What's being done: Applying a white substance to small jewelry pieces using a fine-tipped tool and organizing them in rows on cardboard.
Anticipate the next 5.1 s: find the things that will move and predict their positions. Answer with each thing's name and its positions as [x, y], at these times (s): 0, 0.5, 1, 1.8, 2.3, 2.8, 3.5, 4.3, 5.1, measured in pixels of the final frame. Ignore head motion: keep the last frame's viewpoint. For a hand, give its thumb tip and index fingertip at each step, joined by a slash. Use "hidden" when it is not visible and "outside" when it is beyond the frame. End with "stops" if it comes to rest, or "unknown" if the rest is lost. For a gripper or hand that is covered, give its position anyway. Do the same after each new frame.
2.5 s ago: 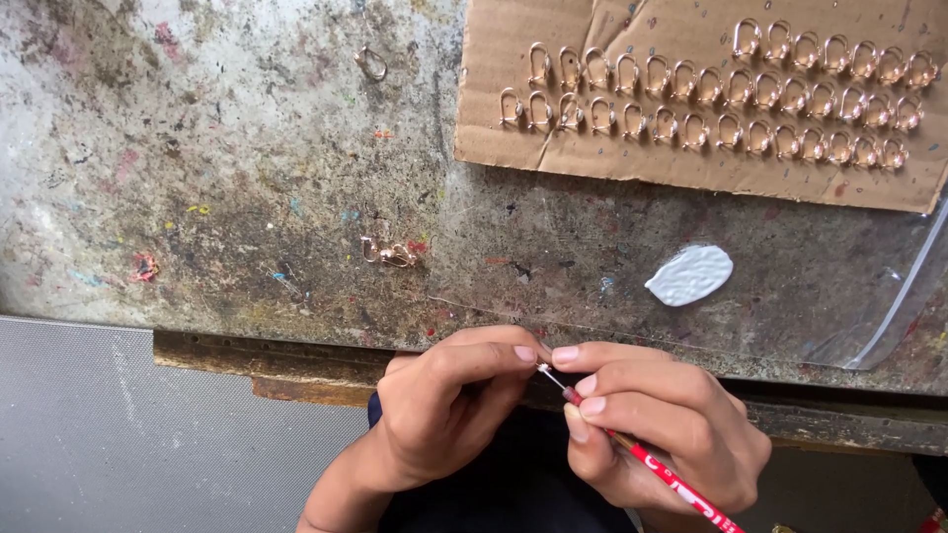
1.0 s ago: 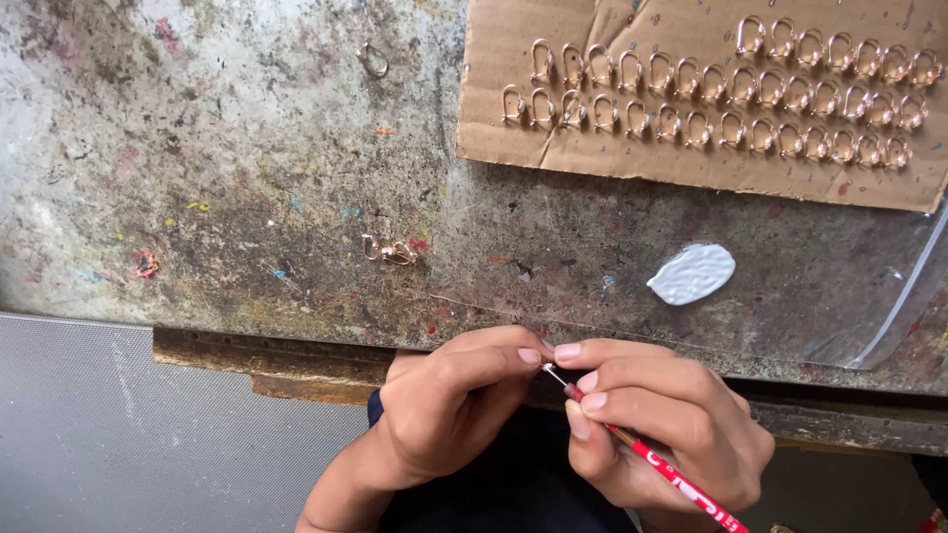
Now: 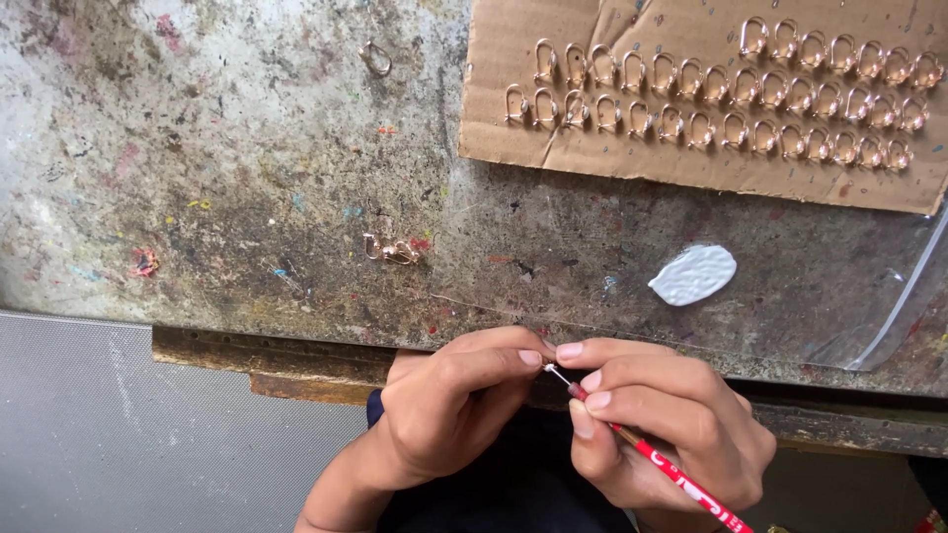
red fine-tipped applicator tool: [653, 455] [648, 456] [646, 455] [652, 456] [652, 456] [659, 475] [715, 506] [747, 521] [745, 526]
rose-gold U-shaped jewelry piece: [550, 364] [549, 363] [548, 362] [546, 364] [545, 365] [545, 369] [562, 410] [723, 34] [709, 38]
left hand: [527, 371]/[526, 360] [530, 372]/[524, 359] [528, 370]/[523, 358] [526, 370]/[520, 356] [526, 371]/[520, 357] [523, 365]/[529, 355] [549, 411]/[547, 409] outside/[741, 13] outside/[736, 12]
right hand: [584, 401]/[598, 400] [582, 406]/[592, 400] [579, 406]/[594, 403] [583, 405]/[599, 403] [586, 409]/[602, 403] [595, 431]/[617, 424] [655, 458]/[681, 460] [681, 465]/[698, 470] [683, 471]/[697, 472]

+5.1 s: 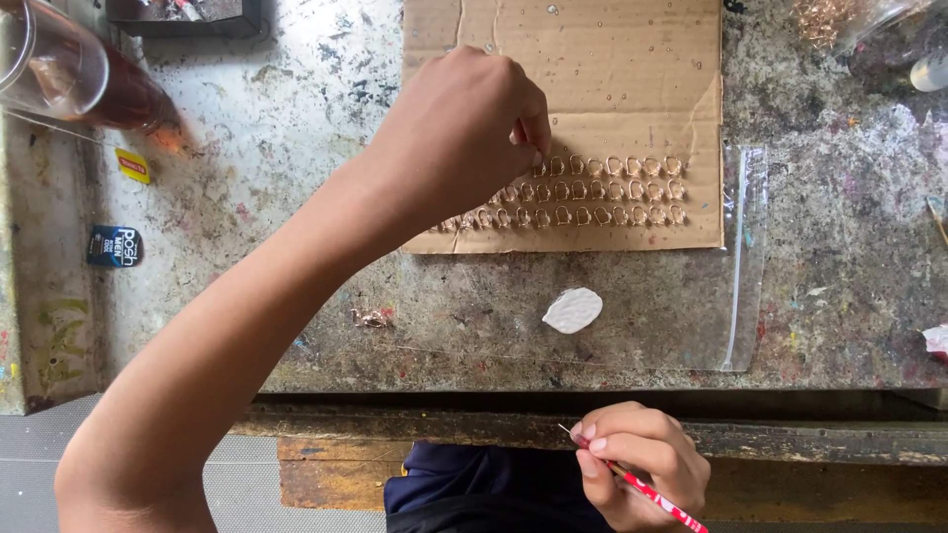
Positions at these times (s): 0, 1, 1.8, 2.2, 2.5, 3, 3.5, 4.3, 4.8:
red fine-tipped applicator tool: [635, 483] [636, 473] [627, 470] [664, 386] [658, 376] [652, 375] [649, 377] [657, 376] [567, 430]
rose-gold U-shaped jewelry piece: [373, 318] [377, 312] hidden hidden hidden [491, 417] [489, 407] [486, 405] [487, 391]
left hand: [529, 140]/[542, 152] [372, 321]/[368, 290] [381, 374]/[389, 369] [516, 454]/[499, 455] [498, 440]/[503, 445] [485, 415]/[476, 413] [474, 399]/[476, 402] [471, 391]/[468, 393] [459, 379]/[458, 379]
right hand: [586, 447]/[597, 447] [591, 446]/[611, 443] [582, 439]/[605, 440] [626, 351]/[647, 366] [625, 336]/[643, 355] [621, 336]/[637, 355] [619, 335]/[631, 356] [631, 344]/[653, 361] [533, 418]/[536, 421]

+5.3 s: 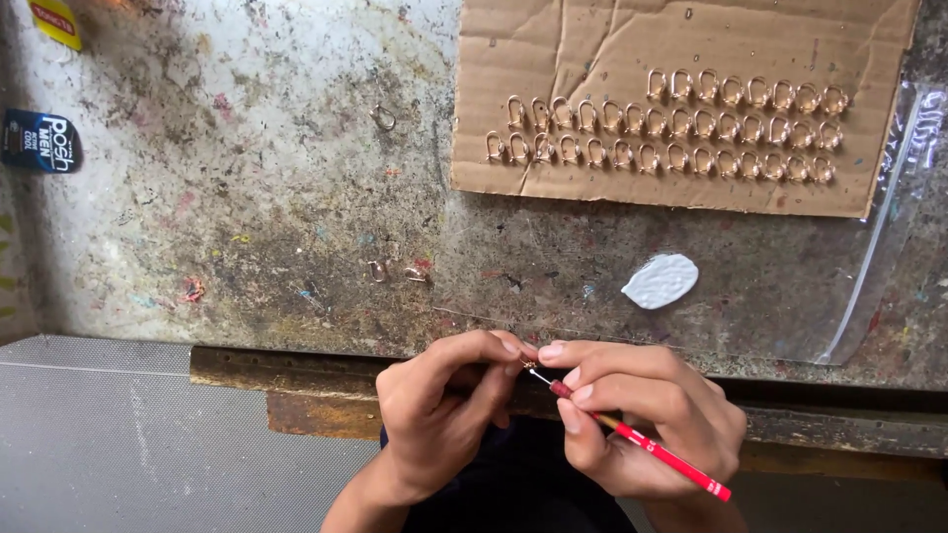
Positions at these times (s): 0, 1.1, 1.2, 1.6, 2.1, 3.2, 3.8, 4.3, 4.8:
red fine-tipped applicator tool: [628, 432] [659, 451] [710, 413] [757, 423] [621, 433] stops
right hand: [567, 385]/[576, 399] [603, 410]/[625, 406] [663, 356]/[695, 363] [698, 382]/[742, 385] [561, 389]/[575, 396] stops

